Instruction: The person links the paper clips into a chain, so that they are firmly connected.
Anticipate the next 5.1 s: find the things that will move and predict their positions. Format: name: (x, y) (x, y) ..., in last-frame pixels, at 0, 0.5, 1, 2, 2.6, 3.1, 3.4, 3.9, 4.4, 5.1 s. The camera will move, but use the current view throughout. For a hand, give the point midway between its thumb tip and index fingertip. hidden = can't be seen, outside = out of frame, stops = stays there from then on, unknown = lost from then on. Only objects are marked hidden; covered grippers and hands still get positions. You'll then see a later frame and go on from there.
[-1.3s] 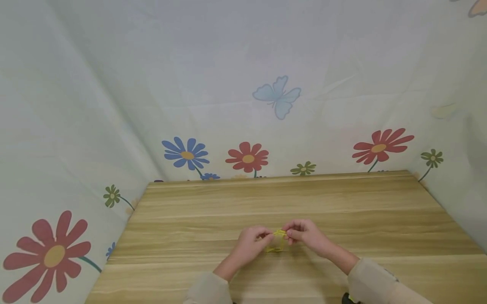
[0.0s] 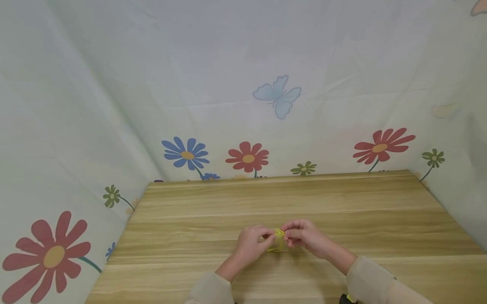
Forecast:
yellow paper clip chain: (278, 239) (278, 240) (278, 241) (285, 242) (290, 245) (293, 262) (290, 260) (288, 255) stops
left hand: (270, 234) (266, 233) (266, 234) (280, 233) (281, 233) (277, 249) (274, 248) (272, 242) (271, 238) (269, 236)
right hand: (277, 230) (278, 231) (279, 232) (291, 235) (289, 246) (294, 251) (292, 248) (290, 242) (288, 238) (290, 236)

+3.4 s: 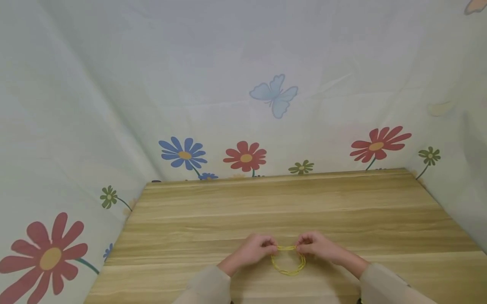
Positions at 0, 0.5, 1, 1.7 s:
left hand: (272, 247) (270, 241) (270, 237) (267, 235)
right hand: (290, 247) (288, 241) (286, 237) (288, 235)

